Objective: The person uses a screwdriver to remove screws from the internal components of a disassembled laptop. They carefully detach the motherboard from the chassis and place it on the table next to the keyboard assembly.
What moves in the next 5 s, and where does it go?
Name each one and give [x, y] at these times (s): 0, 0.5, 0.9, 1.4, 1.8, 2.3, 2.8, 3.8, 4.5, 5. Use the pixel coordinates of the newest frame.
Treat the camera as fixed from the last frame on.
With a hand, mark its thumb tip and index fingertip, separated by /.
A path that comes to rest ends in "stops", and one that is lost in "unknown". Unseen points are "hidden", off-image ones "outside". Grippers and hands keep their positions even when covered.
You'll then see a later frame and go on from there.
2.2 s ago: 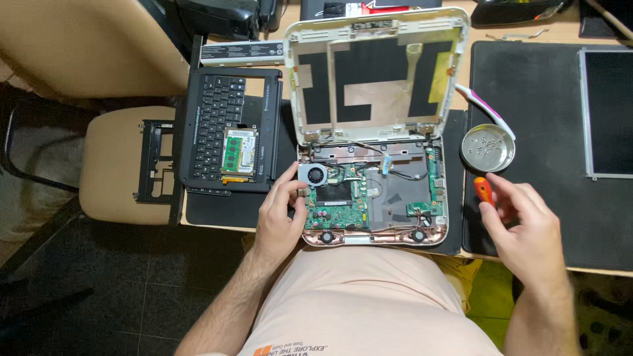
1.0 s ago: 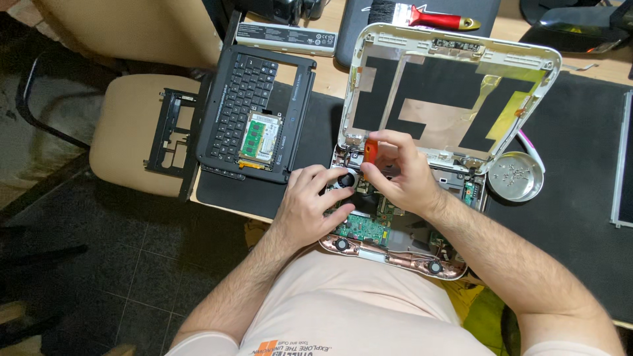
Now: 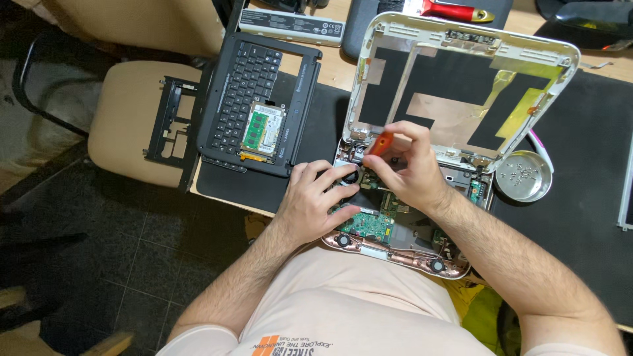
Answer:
orange-red screwdriver: [380, 147] [357, 139] [354, 143] [353, 144] [353, 145] [355, 147] [350, 148] [352, 147] [355, 146] [357, 144]
left hand: [361, 208]/[355, 189] [361, 209]/[354, 189] [360, 206]/[351, 190] [358, 201]/[352, 190] [357, 200]/[354, 189] [356, 197]/[354, 190] stops
right hand: [369, 157]/[387, 126] [349, 149]/[351, 123] [344, 150]/[348, 128] [343, 150]/[348, 130] [345, 152]/[347, 132] [352, 147]/[346, 142] [352, 145]/[340, 144] [360, 138]/[339, 133] [364, 136]/[341, 126] [355, 143]/[347, 137]

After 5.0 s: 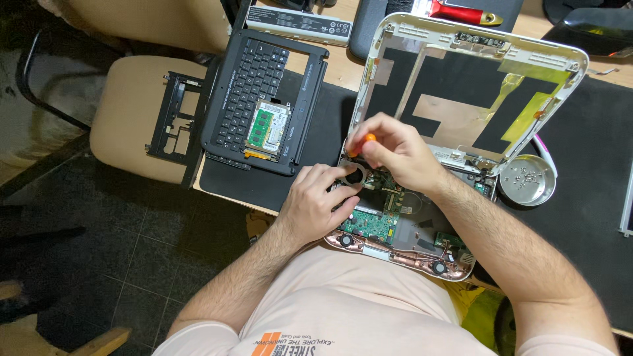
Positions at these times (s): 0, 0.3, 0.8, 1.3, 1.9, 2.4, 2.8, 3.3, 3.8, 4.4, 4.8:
orange-red screwdriver: [363, 143] [369, 142] [362, 137] [371, 140] [373, 140] [477, 166] [622, 181] [515, 171] [361, 173] [356, 186] [351, 179]
left hand: [358, 195]/[357, 191] [359, 196]/[355, 192] [358, 196]/[358, 189] [358, 196]/[355, 192] [358, 197]/[359, 188] [356, 195]/[357, 190] [354, 189]/[354, 188] [334, 184]/[346, 173] [340, 193]/[345, 158] stops
right hand: [361, 143]/[352, 137] [361, 146]/[359, 134] [372, 132]/[351, 127] [358, 143]/[353, 139] [362, 141]/[359, 137] [437, 187]/[465, 159] [584, 167]/[583, 174] [480, 172]/[502, 158] [356, 179]/[349, 163] [344, 192]/[338, 176] [347, 191]/[339, 166]

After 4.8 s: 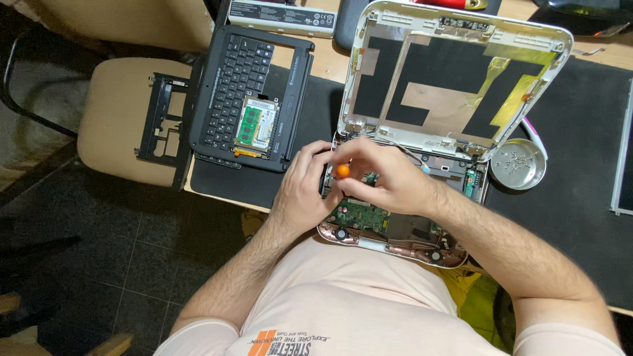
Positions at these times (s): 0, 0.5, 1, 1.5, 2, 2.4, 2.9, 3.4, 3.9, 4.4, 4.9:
orange-red screwdriver: [342, 171] [340, 168] [351, 170] [345, 167] [345, 171] [355, 163] [347, 158] [348, 155] [349, 171] [346, 174] [345, 165]
right hand: [339, 183]/[329, 158] [342, 168]/[324, 161] [336, 181]/[336, 165] [342, 168]/[333, 167] [345, 169]/[328, 155] [342, 175]/[341, 157] [351, 154]/[329, 146] [356, 150]/[331, 143] [346, 168]/[327, 170] [342, 182]/[331, 162] [339, 175]/[331, 161]

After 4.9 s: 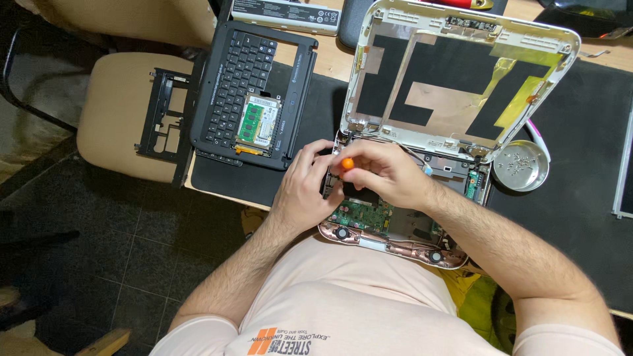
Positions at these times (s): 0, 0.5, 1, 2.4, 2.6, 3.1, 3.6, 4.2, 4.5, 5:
orange-red screwdriver: [347, 164] [360, 156] [404, 148] [390, 162] [389, 163] stops
left hand: [338, 183]/[340, 160] [337, 181]/[340, 160] [347, 181]/[343, 162] [359, 167]/[362, 166] stops
right hand: [341, 174]/[333, 159] [347, 163]/[341, 152] [389, 154]/[396, 135] [391, 169]/[390, 169] stops

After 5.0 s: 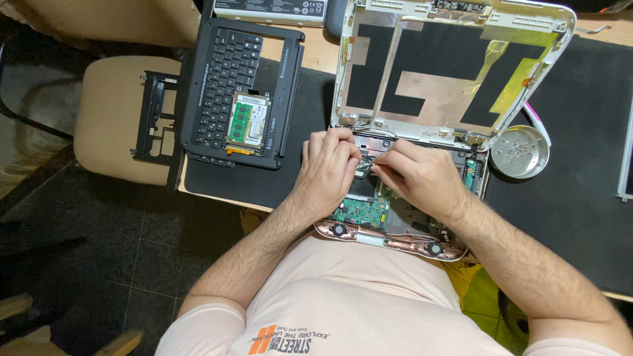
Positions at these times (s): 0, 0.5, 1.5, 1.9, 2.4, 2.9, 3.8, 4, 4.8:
orange-red screwdriver: [380, 161] [380, 161] [387, 162] [366, 161] [374, 165] [383, 173] [395, 167] [412, 158] [414, 165]
small silver cooling fan: hidden hidden [339, 163] [339, 162] [340, 162] [351, 177] [197, 135] stops
left hand: [355, 160]/[354, 162] [355, 159]/[354, 162] [342, 165]/[344, 151] [346, 172]/[337, 141] [352, 176]/[342, 148] [365, 191]/[359, 165] [214, 139]/[184, 135] [228, 146]/[213, 147] [351, 174]/[348, 176]
right hand: [380, 162]/[380, 163] [382, 161]/[385, 165] [387, 164]/[388, 156] [365, 164]/[365, 156] [364, 165]/[363, 156] [362, 178]/[364, 161] [375, 169]/[376, 158] [407, 157]/[407, 150] [395, 176]/[403, 154]

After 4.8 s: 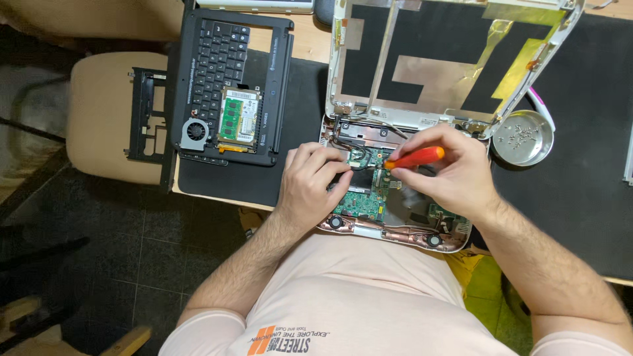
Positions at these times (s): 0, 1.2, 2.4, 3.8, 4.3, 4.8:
orange-red screwdriver: [415, 158] [356, 164] [385, 162] [418, 154] [426, 151] [430, 171]
left hand: [350, 169]/[347, 171] [345, 170]/[338, 128] [352, 171]/[344, 144] [367, 169]/[370, 165] [375, 171]/[375, 161] [378, 166]/[377, 161]
right hand: [396, 170]/[404, 148] [351, 166]/[350, 158] [373, 166]/[383, 154] [398, 159]/[413, 149] [402, 154]/[419, 146] [403, 166]/[420, 161]

